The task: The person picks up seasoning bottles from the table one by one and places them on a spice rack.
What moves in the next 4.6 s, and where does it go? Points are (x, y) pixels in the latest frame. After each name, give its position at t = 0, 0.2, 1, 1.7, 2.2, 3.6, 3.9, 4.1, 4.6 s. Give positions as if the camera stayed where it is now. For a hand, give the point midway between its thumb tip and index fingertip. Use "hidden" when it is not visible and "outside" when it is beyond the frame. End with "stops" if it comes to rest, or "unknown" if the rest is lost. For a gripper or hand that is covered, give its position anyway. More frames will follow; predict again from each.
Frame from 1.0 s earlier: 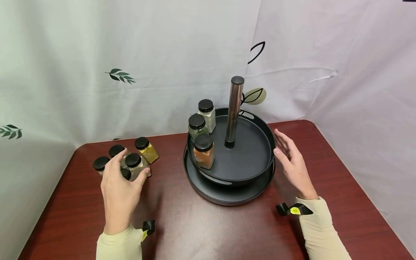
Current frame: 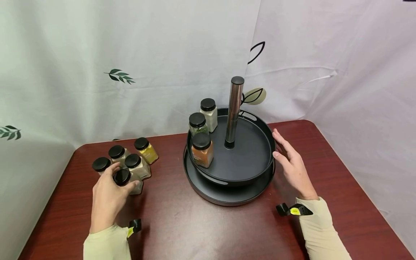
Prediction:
gray-beige seasoning jar with black lid: (129, 181) (129, 181) (128, 181) (128, 182) (125, 181) (116, 175) (119, 173) (122, 171) (143, 163)
left hand: (121, 174) (122, 176) (122, 184) (121, 184) (118, 183) (116, 177) (118, 175) (123, 174) (143, 164)

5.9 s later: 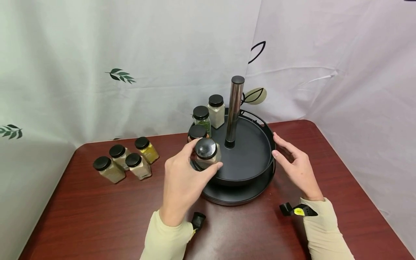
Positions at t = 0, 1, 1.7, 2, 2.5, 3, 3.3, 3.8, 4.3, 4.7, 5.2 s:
left hand: (210, 153) (214, 155) (206, 159) (187, 157) (156, 155) (136, 157) (134, 158) (130, 161) stops

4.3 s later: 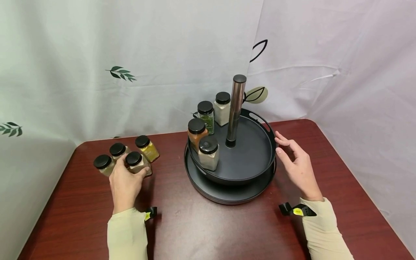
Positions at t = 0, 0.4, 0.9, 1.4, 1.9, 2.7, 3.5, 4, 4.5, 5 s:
cream seasoning jar with black lid: (138, 163) (139, 164) (138, 164) (138, 165) (138, 161) (139, 158) (158, 162) (175, 163) (199, 161) (219, 160)
left hand: (130, 162) (130, 163) (129, 162) (130, 163) (129, 159) (130, 157) (152, 159) (172, 161) (197, 159) (219, 158)

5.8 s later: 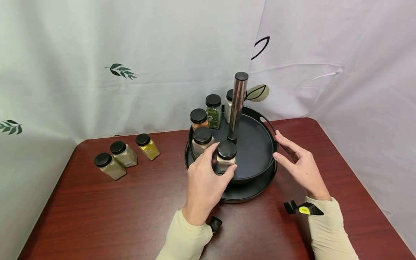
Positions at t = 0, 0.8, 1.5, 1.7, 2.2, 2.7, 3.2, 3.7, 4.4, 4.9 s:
left hand: (225, 155) (217, 158) (165, 151) (147, 148) (109, 154) (100, 158) (98, 164) (101, 165) (98, 165) (97, 165)

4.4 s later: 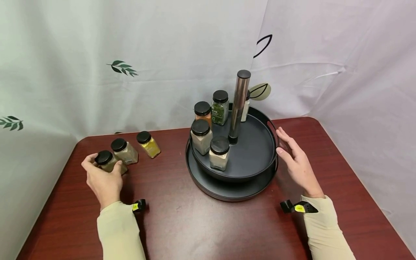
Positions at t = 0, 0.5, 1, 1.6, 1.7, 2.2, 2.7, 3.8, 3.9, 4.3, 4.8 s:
olive-brown seasoning jar with black lid: (110, 162) (110, 163) (108, 163) (106, 156) (108, 156) (116, 152) (130, 151) (190, 159) (193, 161) (214, 161) (236, 155)
left hand: (100, 158) (99, 159) (96, 158) (92, 149) (94, 148) (104, 145) (119, 146) (182, 156) (186, 157) (212, 158) (235, 153)

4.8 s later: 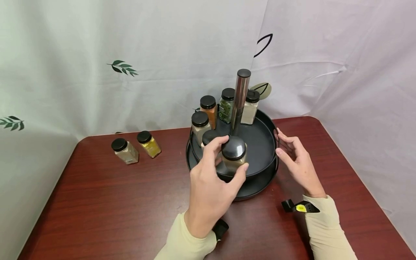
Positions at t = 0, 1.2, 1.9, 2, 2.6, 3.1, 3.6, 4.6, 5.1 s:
left hand: (234, 152) (239, 146) (237, 151) (235, 153) (187, 143) (139, 135) (119, 141) (114, 153) (116, 159)

